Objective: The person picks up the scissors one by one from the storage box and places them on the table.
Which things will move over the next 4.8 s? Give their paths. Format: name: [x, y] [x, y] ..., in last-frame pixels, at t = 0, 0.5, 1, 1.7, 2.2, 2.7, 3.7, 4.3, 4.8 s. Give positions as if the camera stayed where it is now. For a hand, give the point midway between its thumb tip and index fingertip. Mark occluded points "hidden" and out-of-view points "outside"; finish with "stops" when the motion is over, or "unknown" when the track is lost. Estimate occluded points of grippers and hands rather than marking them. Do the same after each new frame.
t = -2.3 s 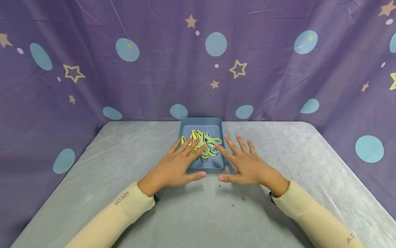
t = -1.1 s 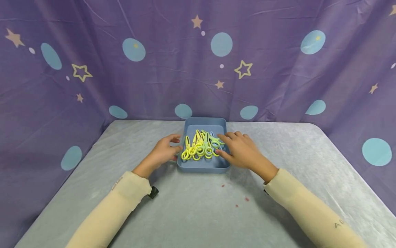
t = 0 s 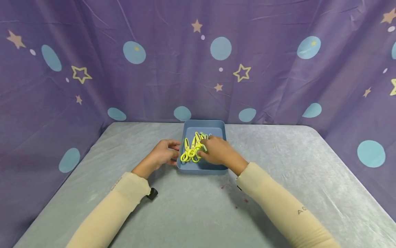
light green scissors: [205, 139] [204, 139] [204, 140] [205, 140] [207, 140] [207, 136] [226, 126] [241, 123] [241, 128]
right hand: [194, 148] [192, 153] [192, 153] [195, 152] [195, 155] [197, 153] [215, 140] [228, 134] [228, 139]

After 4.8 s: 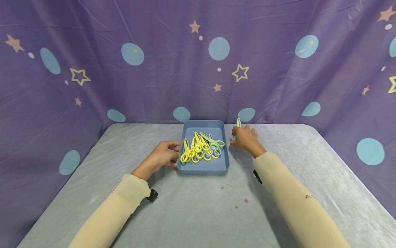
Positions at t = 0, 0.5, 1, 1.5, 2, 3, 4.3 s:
light green scissors: [239, 128] [235, 130] [234, 132] [232, 130] [231, 125] stops
right hand: [228, 139] [226, 143] [225, 144] [225, 134] [207, 137] [191, 146] [190, 149]

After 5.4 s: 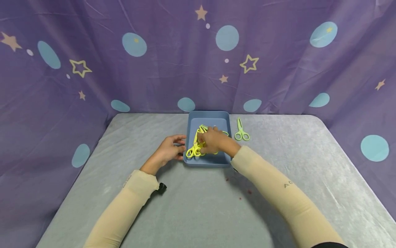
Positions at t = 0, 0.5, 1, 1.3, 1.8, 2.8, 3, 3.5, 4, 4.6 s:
yellow scissors: hidden [207, 136] [207, 135] [208, 133] [213, 127] [242, 117] [248, 117] [259, 118] [261, 121] [256, 128]
right hand: [197, 148] [197, 150] [200, 151] [201, 149] [206, 142] [232, 130] [236, 130] [246, 129] [250, 132] [246, 136]

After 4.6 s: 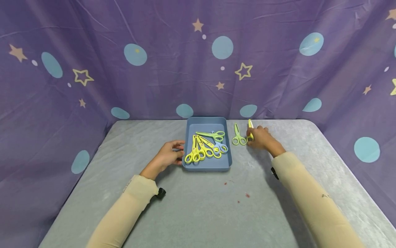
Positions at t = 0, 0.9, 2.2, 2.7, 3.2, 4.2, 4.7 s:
right hand: [243, 140] [242, 141] [223, 141] [214, 143] [207, 145] [197, 149] [193, 154]

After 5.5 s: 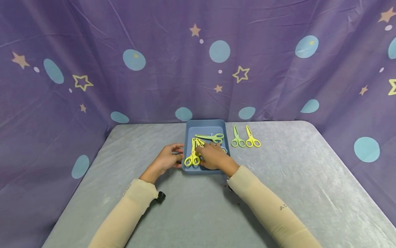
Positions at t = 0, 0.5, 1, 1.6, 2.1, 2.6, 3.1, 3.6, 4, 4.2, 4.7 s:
yellow scissors: [200, 145] [202, 145] [203, 145] [204, 143] [207, 140] [211, 139] [216, 136] [223, 133] [229, 131] [233, 130] [242, 128]
right hand: [193, 158] [195, 160] [196, 159] [199, 158] [201, 154] [205, 153] [209, 151] [216, 147] [223, 144] [226, 143] [235, 141]

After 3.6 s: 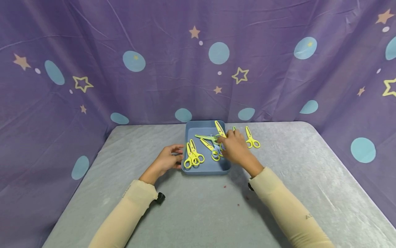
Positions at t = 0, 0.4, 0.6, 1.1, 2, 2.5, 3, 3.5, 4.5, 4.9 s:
yellow scissors: [223, 134] [229, 132] [232, 130] [242, 129] [260, 128] [264, 134] [263, 136] stops
right hand: [215, 147] [222, 145] [225, 144] [234, 142] [251, 138] [256, 143] [255, 144] [254, 145] [252, 141] [243, 139]

